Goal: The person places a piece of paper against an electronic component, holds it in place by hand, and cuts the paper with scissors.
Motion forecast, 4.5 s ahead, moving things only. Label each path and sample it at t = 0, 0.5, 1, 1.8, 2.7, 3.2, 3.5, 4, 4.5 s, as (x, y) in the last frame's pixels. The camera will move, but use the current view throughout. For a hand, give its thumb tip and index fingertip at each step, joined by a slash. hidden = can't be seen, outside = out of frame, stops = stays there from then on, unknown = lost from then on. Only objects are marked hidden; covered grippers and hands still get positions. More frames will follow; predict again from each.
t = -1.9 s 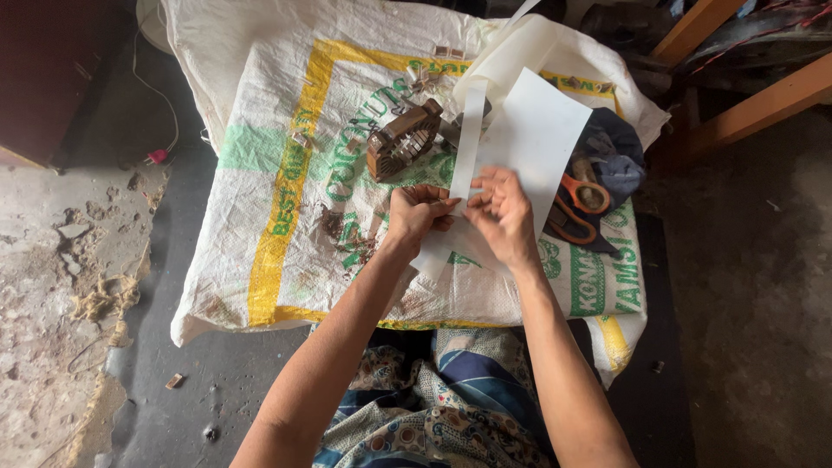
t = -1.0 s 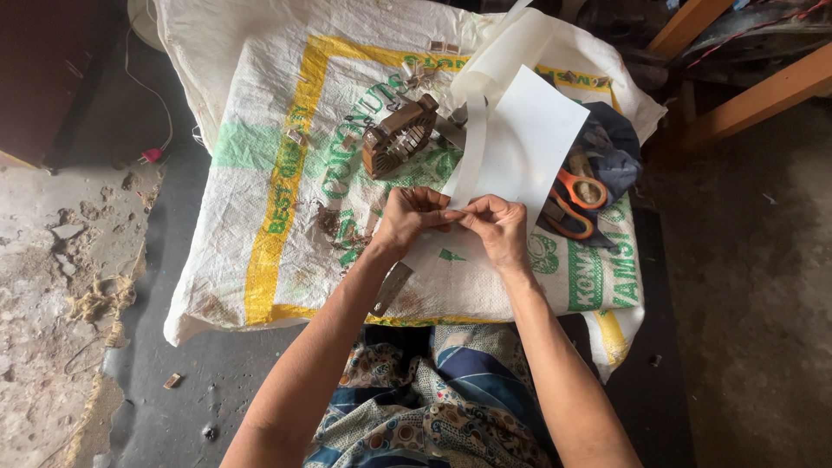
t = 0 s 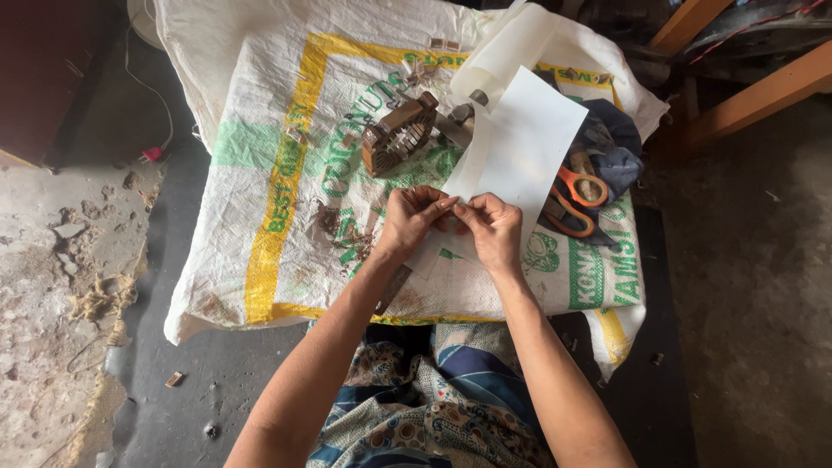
narrow white paper strip: (472, 156) (481, 148) (444, 111) (440, 120) (455, 143) (484, 159) (526, 172) (532, 205) (535, 211)
left hand: (451, 201)/(451, 208) (444, 198)/(444, 202) (386, 189)/(388, 183) (390, 173)/(381, 151) (443, 196)/(437, 188) (446, 204)/(447, 195) (434, 196)/(429, 176) (436, 200)/(434, 169) (434, 195)/(434, 183)
right hand: (457, 207)/(459, 210) (444, 206)/(446, 205) (417, 161)/(419, 157) (420, 152)/(422, 146) (438, 215)/(434, 204) (451, 201)/(453, 199) (466, 182)/(467, 179) (444, 220)/(445, 184) (445, 207)/(443, 190)

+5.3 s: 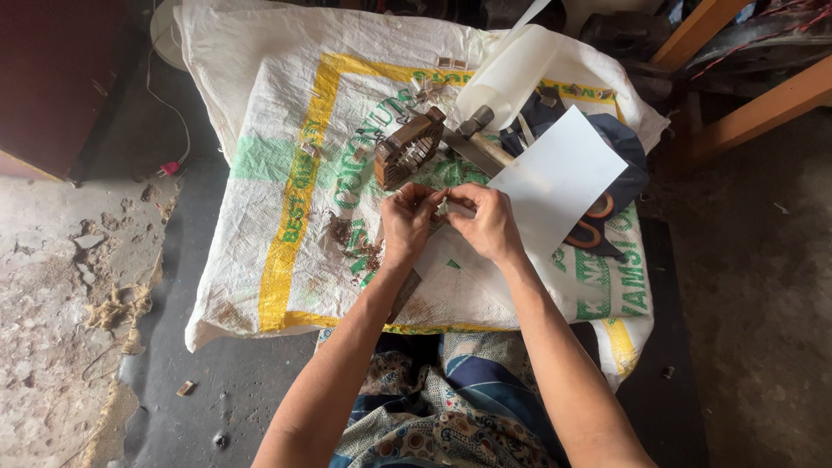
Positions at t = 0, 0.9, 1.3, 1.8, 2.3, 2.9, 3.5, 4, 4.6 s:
narrow white paper strip: hidden (613, 390) (614, 388) (549, 252) (522, 228) (525, 233) (516, 249) (510, 228) (507, 226)
left hand: (442, 195)/(439, 198) (503, 294)/(485, 262) (508, 294)/(485, 265) (460, 219)/(448, 217) (429, 201)/(423, 197) (430, 204)/(431, 201) (425, 192)/(427, 192) (406, 190)/(357, 145) (401, 187)/(391, 187)
right hand: (447, 210)/(446, 201) (531, 168)/(483, 180) (529, 168)/(482, 180) (459, 182)/(455, 180) (432, 224)/(437, 197) (435, 211)/(436, 202) (430, 205)/(433, 202) (438, 177)/(433, 177) (435, 175)/(434, 174)

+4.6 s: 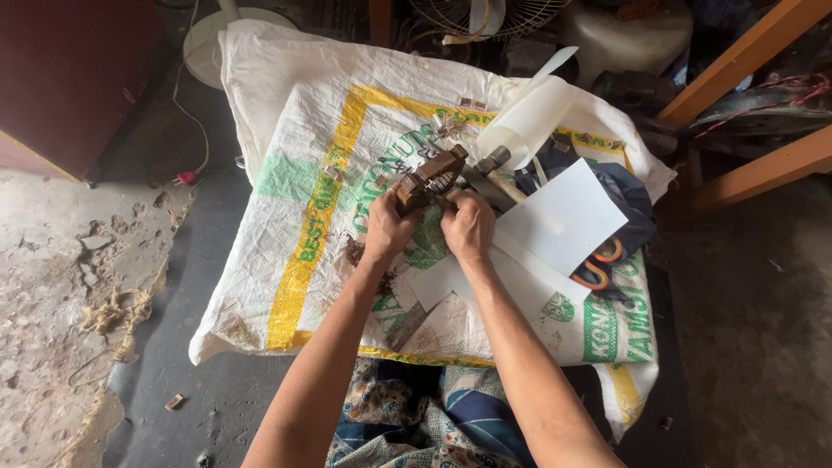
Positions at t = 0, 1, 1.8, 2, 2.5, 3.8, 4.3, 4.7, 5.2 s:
narrow white paper strip: (516, 256) (510, 277) (519, 258) (523, 242) (531, 258) (522, 279) (522, 273) (518, 250) (521, 237)
left hand: (417, 210)/(407, 209) (415, 207)/(410, 206) (433, 221)/(424, 212) (437, 209)/(438, 208) (435, 208)/(438, 219) (441, 207)/(437, 219) (441, 212)/(443, 212) (421, 210)/(385, 195) (422, 209)/(411, 194)
right hand: (451, 202)/(451, 201) (440, 216)/(444, 200) (444, 215)/(436, 209) (442, 216)/(441, 216) (448, 221)/(450, 222) (447, 231)/(455, 225) (449, 221)/(456, 227) (454, 201)/(451, 203) (455, 203)/(451, 199)

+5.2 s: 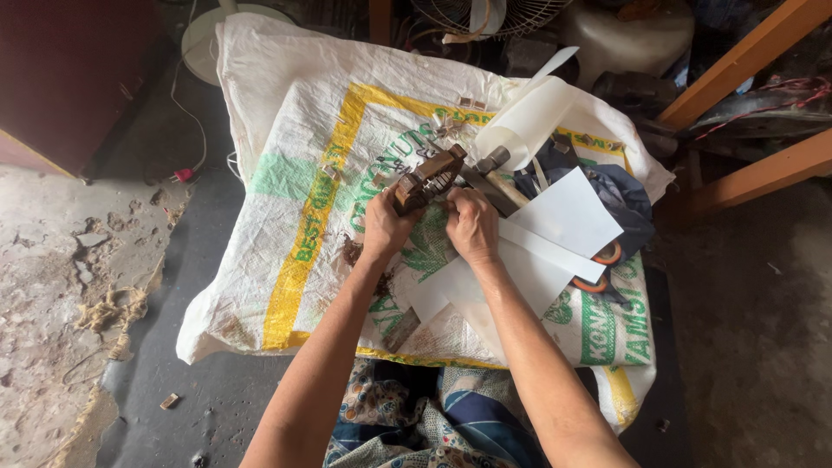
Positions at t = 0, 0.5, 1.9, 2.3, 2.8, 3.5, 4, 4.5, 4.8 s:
narrow white paper strip: (523, 238) (509, 266) (504, 280) (502, 285) (505, 276) (503, 270) stops
left hand: (422, 208)/(411, 193) (421, 208)/(411, 200) (422, 212)/(413, 199) (421, 211)/(413, 198) (421, 211)/(411, 203) (427, 226)/(409, 154) (422, 221)/(410, 157) (419, 213)/(412, 157) (419, 211)/(412, 157)
right hand: (456, 203)/(452, 199) (444, 200)/(445, 201) (443, 209)/(447, 207) (441, 215)/(455, 208) (451, 211)/(450, 207) (451, 216)/(458, 205) (449, 213)/(455, 204) stops

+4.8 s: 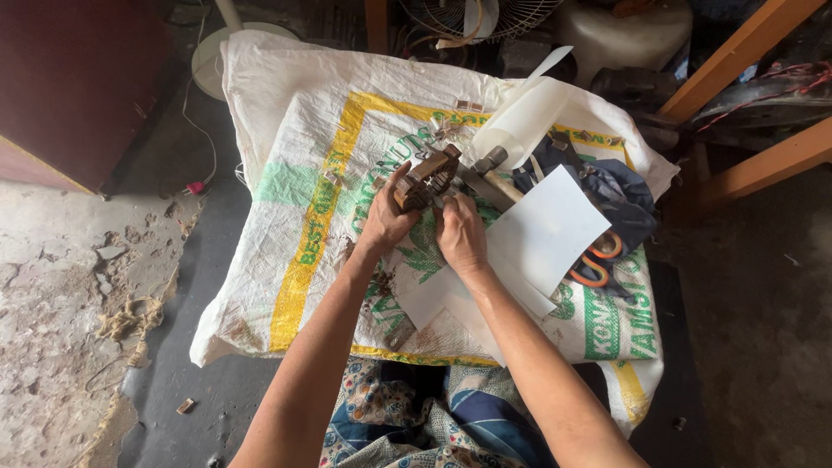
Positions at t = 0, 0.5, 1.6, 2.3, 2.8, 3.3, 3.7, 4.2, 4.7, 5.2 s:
narrow white paper strip: (499, 265) (498, 266) (497, 266) (496, 266) (495, 264) (496, 269) (495, 268) (497, 266) (506, 266) (531, 248)
left hand: (415, 214)/(407, 161) (412, 215)/(405, 158) (409, 212)/(406, 164) (411, 212)/(408, 163) (409, 215)/(408, 165) (413, 215)/(403, 161) (414, 213)/(403, 162) (414, 214)/(402, 163) (414, 215)/(404, 161) (409, 213)/(372, 162)
right hand: (444, 209)/(445, 201) (443, 210)/(445, 201) (439, 202)/(440, 200) (438, 200)/(441, 201) (438, 199)/(441, 204) (439, 201)/(442, 204) (437, 201)/(441, 205) (439, 201)/(442, 203) (448, 203)/(449, 204) (455, 216)/(455, 216)

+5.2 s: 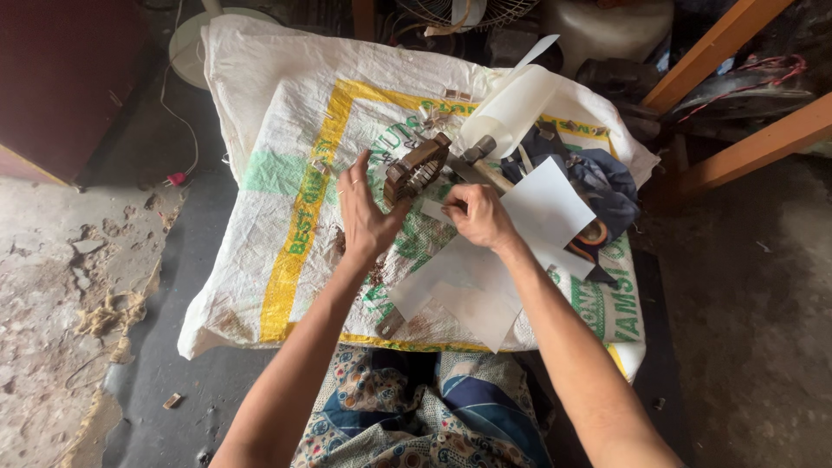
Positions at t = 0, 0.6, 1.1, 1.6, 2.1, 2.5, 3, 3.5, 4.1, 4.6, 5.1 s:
narrow white paper strip: (523, 239) (529, 217) (532, 210) (530, 208) (526, 206) (525, 204) (513, 199) (498, 174) (502, 167) (512, 166) (514, 169)
large white paper sheet: (507, 244) (507, 244) (507, 244) (507, 244) (507, 244) (507, 244) (491, 247) (456, 255) (465, 249) stops
orange-handled scissors: (584, 241) (584, 241) (584, 241) (584, 241) (584, 241) (584, 241) (584, 241) (584, 241) (537, 208) (601, 142) (501, 205)
left hand: (401, 205)/(363, 153) (435, 222)/(434, 223) (440, 226)/(440, 230) (441, 225)/(442, 228) (440, 224)/(443, 227) (440, 222)/(441, 227) (435, 218)/(437, 221) (433, 213)/(434, 212) (438, 210)/(438, 206) stops
right hand: (448, 208)/(447, 208) (451, 218)/(445, 217) (451, 222)/(447, 221) (449, 220)/(447, 219) (449, 220)/(446, 217) (448, 219)/(443, 216) (571, 180)/(593, 173) (503, 187)/(523, 172) (553, 212)/(559, 206) (615, 172)/(622, 174) (515, 218)/(516, 211)

